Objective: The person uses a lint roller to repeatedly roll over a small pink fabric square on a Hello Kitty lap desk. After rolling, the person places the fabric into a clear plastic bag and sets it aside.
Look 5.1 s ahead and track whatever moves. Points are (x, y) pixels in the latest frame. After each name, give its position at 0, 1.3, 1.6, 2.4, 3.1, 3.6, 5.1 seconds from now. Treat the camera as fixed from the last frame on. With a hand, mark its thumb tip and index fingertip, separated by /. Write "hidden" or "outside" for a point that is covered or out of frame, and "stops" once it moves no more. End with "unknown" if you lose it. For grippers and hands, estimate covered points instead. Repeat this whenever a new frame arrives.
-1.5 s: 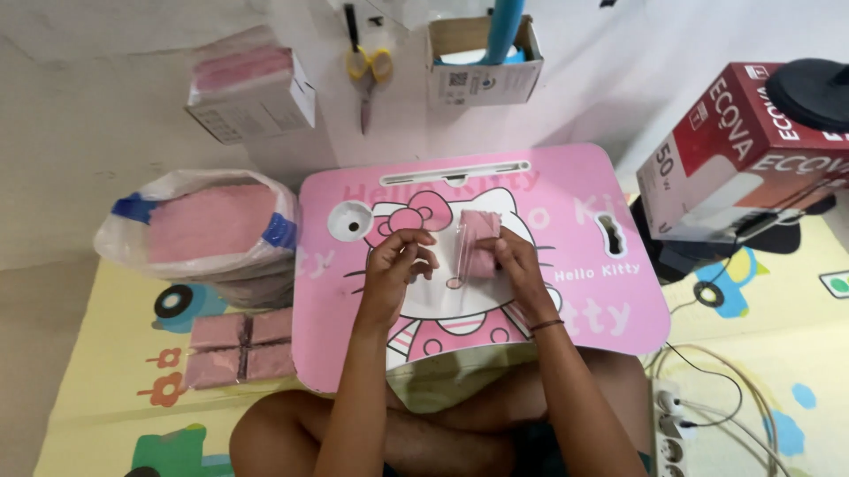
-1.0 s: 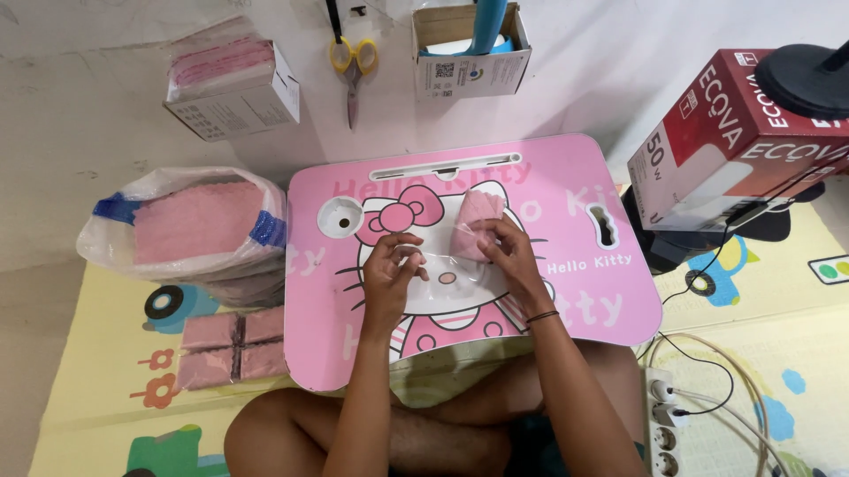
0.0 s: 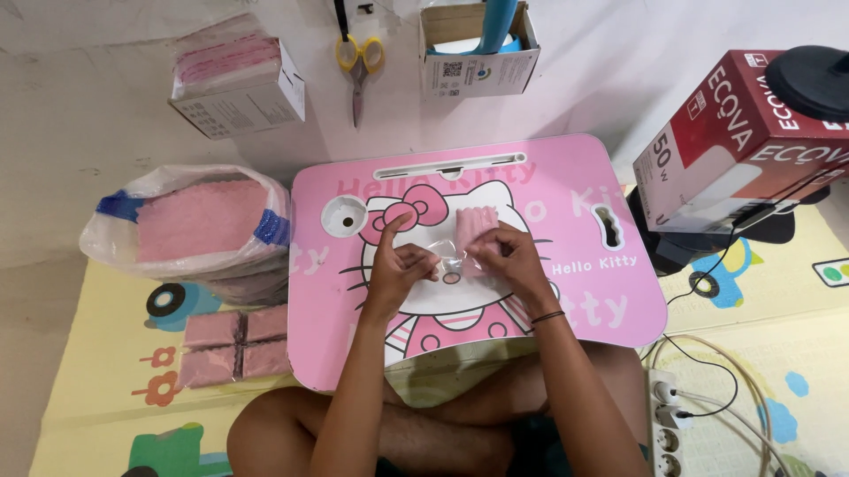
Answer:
folded pink fabric square: (476, 232) (490, 220) (515, 209) (496, 231) (483, 247) (482, 251) (468, 273)
left hand: (437, 260)/(410, 215) (424, 242)/(424, 230) (422, 244)/(420, 237) (418, 249)/(420, 249) (432, 265)/(434, 254) (427, 254)/(438, 253) (448, 245)/(456, 247)
right hand: (465, 252)/(472, 253) (473, 244)/(480, 235) (511, 220)/(509, 207) (490, 237)/(523, 193) (475, 247)/(487, 219) (477, 248)/(493, 210) (473, 257)/(479, 228)

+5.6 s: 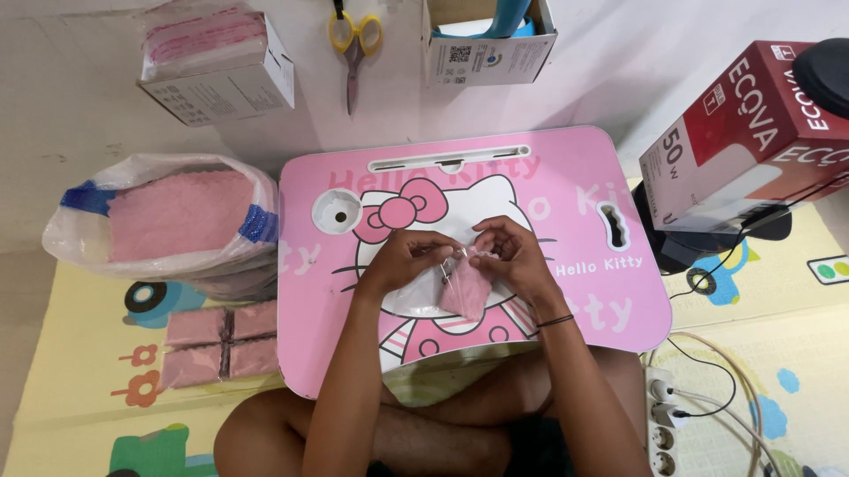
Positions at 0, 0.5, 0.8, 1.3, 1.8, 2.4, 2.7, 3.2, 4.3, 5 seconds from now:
folded pink fabric square: (468, 284) (474, 263) (478, 242) (471, 232) (479, 232) (476, 228) (478, 227) stops
small clear plastic bag: (459, 281) (472, 261) (478, 232) (471, 230) (478, 237) stops
left hand: (453, 249)/(463, 245) (402, 209)/(419, 193) (434, 236)/(445, 242) (445, 245)/(446, 232) (456, 251)/(455, 238) (454, 245)/(454, 228) (451, 252)/(455, 223) (457, 258)/(456, 226) (453, 237)/(447, 228) (458, 239)/(453, 223)
right hand: (471, 265)/(476, 228) (486, 239)/(493, 219) (497, 224)/(502, 211) (480, 242)/(490, 213) (470, 251)/(484, 228) (470, 254)/(482, 230) (465, 252)/(482, 228) (474, 238)/(487, 231) (467, 244)/(485, 232) (475, 239)/(487, 242)

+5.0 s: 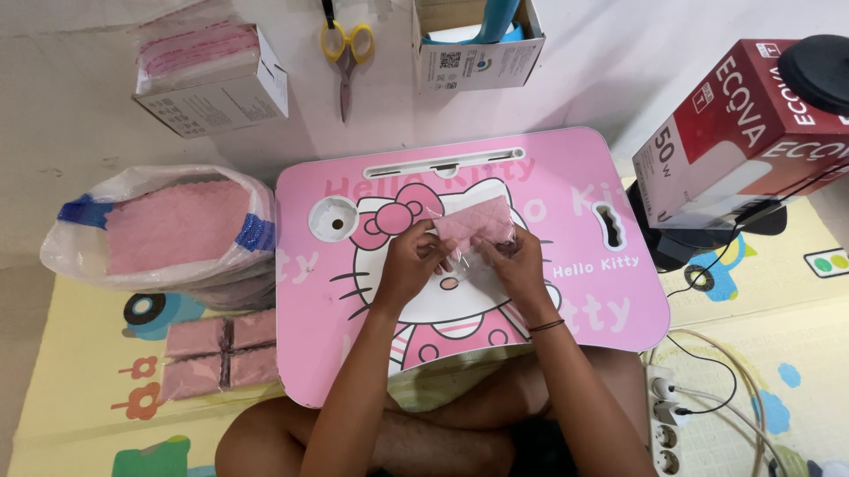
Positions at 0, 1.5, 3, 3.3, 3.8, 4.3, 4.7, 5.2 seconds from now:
folded pink fabric square: (474, 225) (481, 228) (456, 254) (459, 255) (462, 251) (461, 242) (474, 234) (457, 243)
small clear plastic bag: (474, 236) (481, 238) (456, 251) (459, 252) (462, 249) (461, 241) (474, 234) (457, 242)
left hand: (454, 243)/(449, 227) (472, 259)/(460, 233) (441, 238)/(442, 219) (438, 237)/(443, 229) (425, 230)/(432, 228) (426, 241)/(424, 217) (449, 243)/(454, 239) (450, 235)/(431, 205)
right hand: (471, 243)/(482, 245) (467, 242)/(482, 239) (473, 248)/(476, 244) (486, 232)/(477, 232) (494, 244)/(482, 235) (491, 239)/(492, 211) (506, 226)/(499, 204) (485, 243)/(478, 230)

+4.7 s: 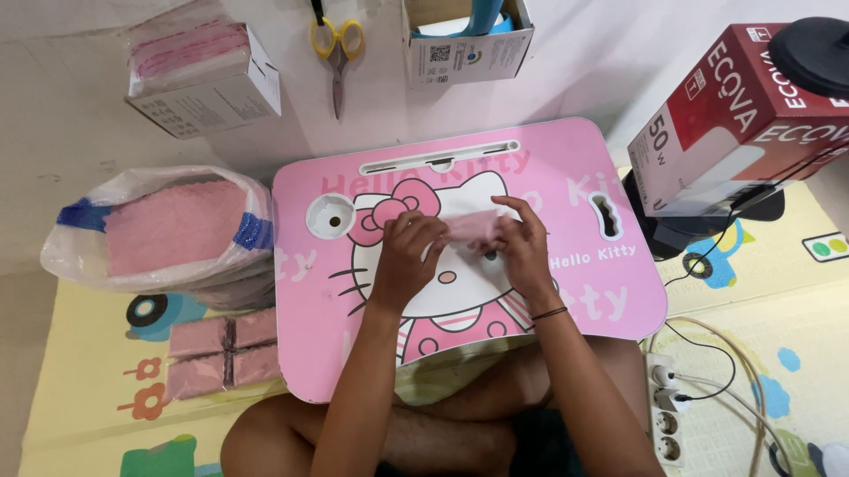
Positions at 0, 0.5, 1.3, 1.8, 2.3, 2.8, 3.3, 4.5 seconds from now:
folded pink fabric square: (470, 228) (452, 237) (457, 227) (458, 228) (331, 283) (200, 342) (195, 337) hidden
small clear plastic bag: (470, 228) (452, 236) (457, 227) (458, 228) (331, 283) (200, 342) (195, 337) hidden
left hand: (445, 237)/(449, 233) (444, 229)/(425, 200) (432, 227)/(420, 208) (433, 227)/(434, 214) (287, 276)/(292, 258) (194, 350)/(179, 341) (245, 335)/(234, 323) (228, 249)/(212, 245)
right hand: (501, 219)/(493, 197) (480, 236)/(473, 224) (481, 227)/(477, 214) (479, 226)/(472, 216) (485, 225)/(476, 220) (482, 227)/(475, 225) (484, 224)/(476, 222) (490, 227)/(481, 223)

